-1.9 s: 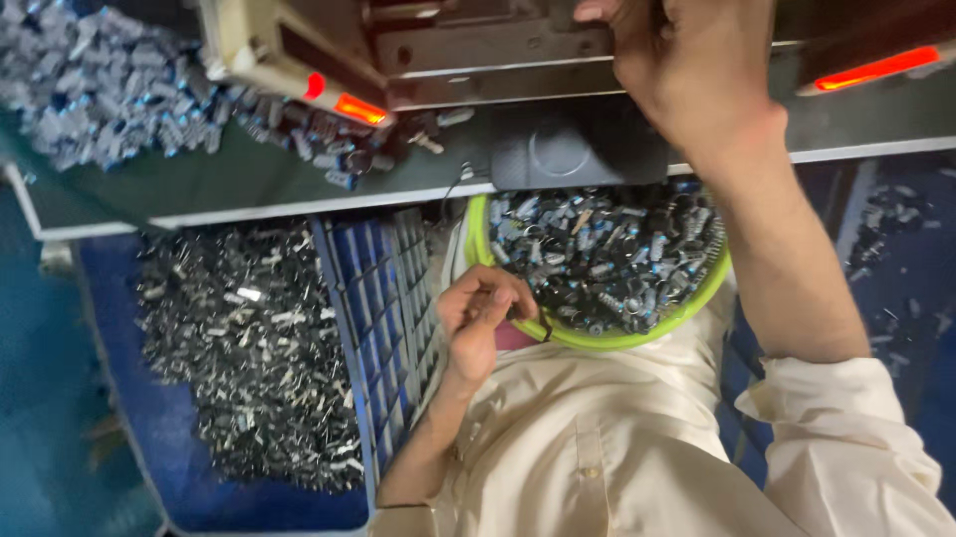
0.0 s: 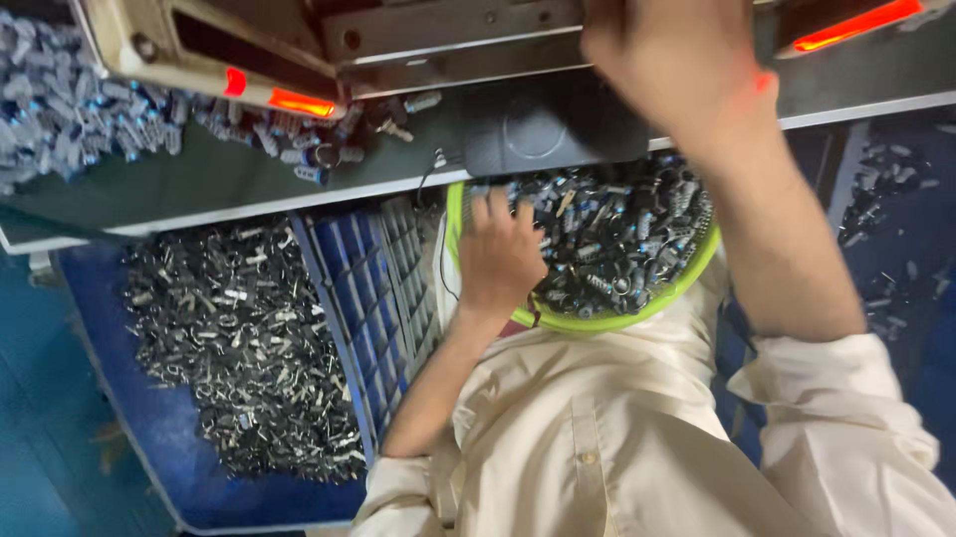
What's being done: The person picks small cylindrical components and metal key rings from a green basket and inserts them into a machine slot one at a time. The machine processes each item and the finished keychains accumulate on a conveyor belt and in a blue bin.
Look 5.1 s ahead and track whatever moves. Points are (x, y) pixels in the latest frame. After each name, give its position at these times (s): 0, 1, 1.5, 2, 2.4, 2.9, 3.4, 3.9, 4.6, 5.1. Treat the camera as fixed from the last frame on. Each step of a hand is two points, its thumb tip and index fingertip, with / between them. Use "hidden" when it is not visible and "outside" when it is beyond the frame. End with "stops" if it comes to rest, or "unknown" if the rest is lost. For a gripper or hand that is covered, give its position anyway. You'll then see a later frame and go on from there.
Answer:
small grey lock cylinder: hidden hidden (504, 269) (526, 270) (545, 272) (558, 263) outside outside hidden hidden
left hand: (529, 232)/(524, 206) (541, 286)/(555, 269) (505, 273)/(510, 259) (498, 292)/(517, 297) (533, 290)/(520, 279) (536, 304)/(532, 292) (532, 272)/(525, 254) (534, 241)/(533, 230) (516, 288)/(507, 277) (469, 317)/(455, 287)
right hand: (622, 27)/(605, 24) (586, 247)/(603, 234) outside unknown

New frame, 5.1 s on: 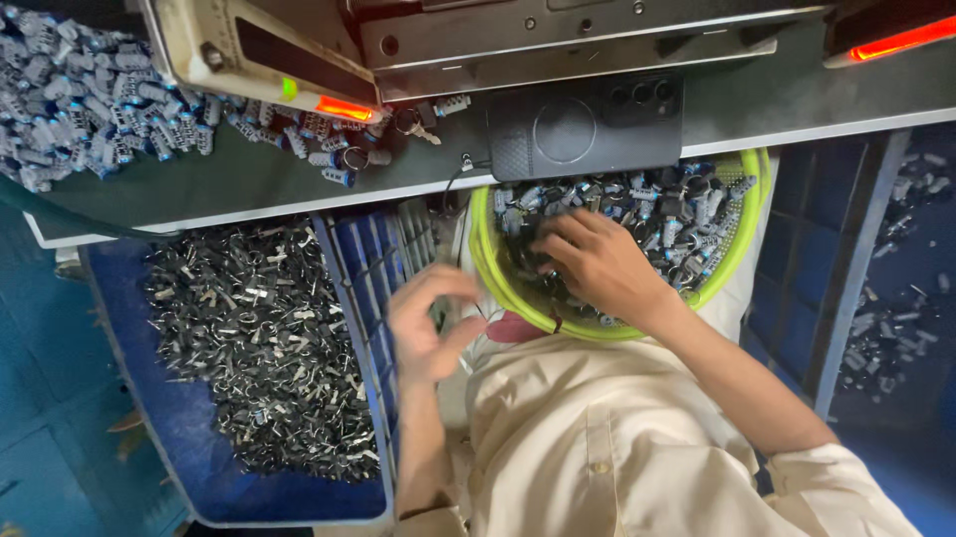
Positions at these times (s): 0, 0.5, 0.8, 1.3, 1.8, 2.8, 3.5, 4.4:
small grey lock cylinder: hidden (576, 284) (594, 257) (631, 15) outside outside hidden hidden
left hand: (490, 319)/(475, 288) (555, 295)/(547, 276) (550, 293)/(542, 284) (491, 270)/(511, 265) (510, 280)/(526, 280) (452, 372)/(465, 351) (534, 213)/(539, 202) (561, 287)/(550, 248)
right hand: (556, 269)/(538, 249) (567, 307)/(578, 279) (595, 258)/(629, 232) (623, 19)/(657, 8) outside (599, 244)/(611, 233) unknown

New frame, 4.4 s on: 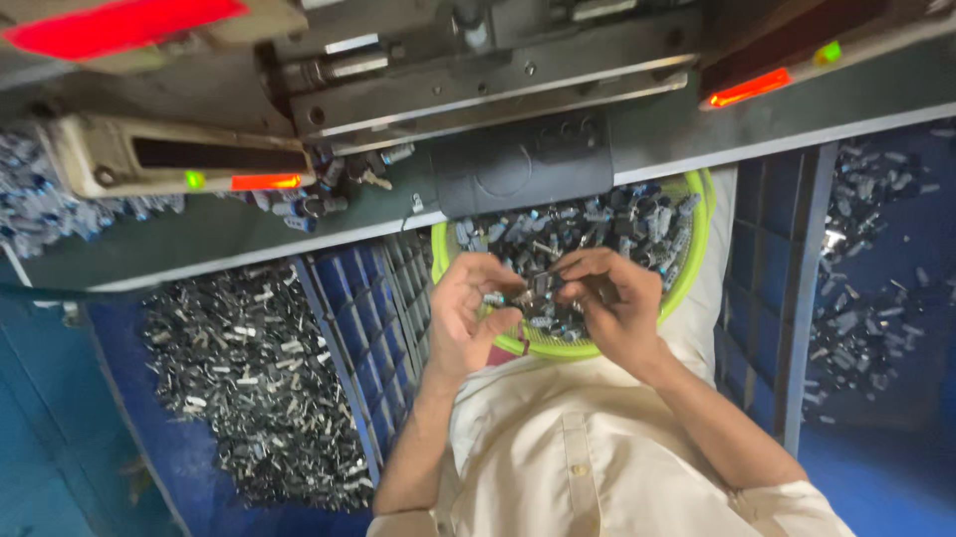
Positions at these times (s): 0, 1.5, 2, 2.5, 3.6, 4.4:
small grey lock cylinder: hidden hidden hidden hidden (570, 260) (514, 3)
left hand: (525, 309)/(512, 273) (436, 286)/(441, 274) (329, 325)/(385, 323) (437, 291)/(456, 280) (544, 298)/(535, 292) (501, 300)/(527, 305)
right hand: (565, 284)/(565, 272) (565, 6)/(555, 28) (591, 158)/(559, 153) (528, 291)/(509, 261) (584, 258)/(605, 244) outside

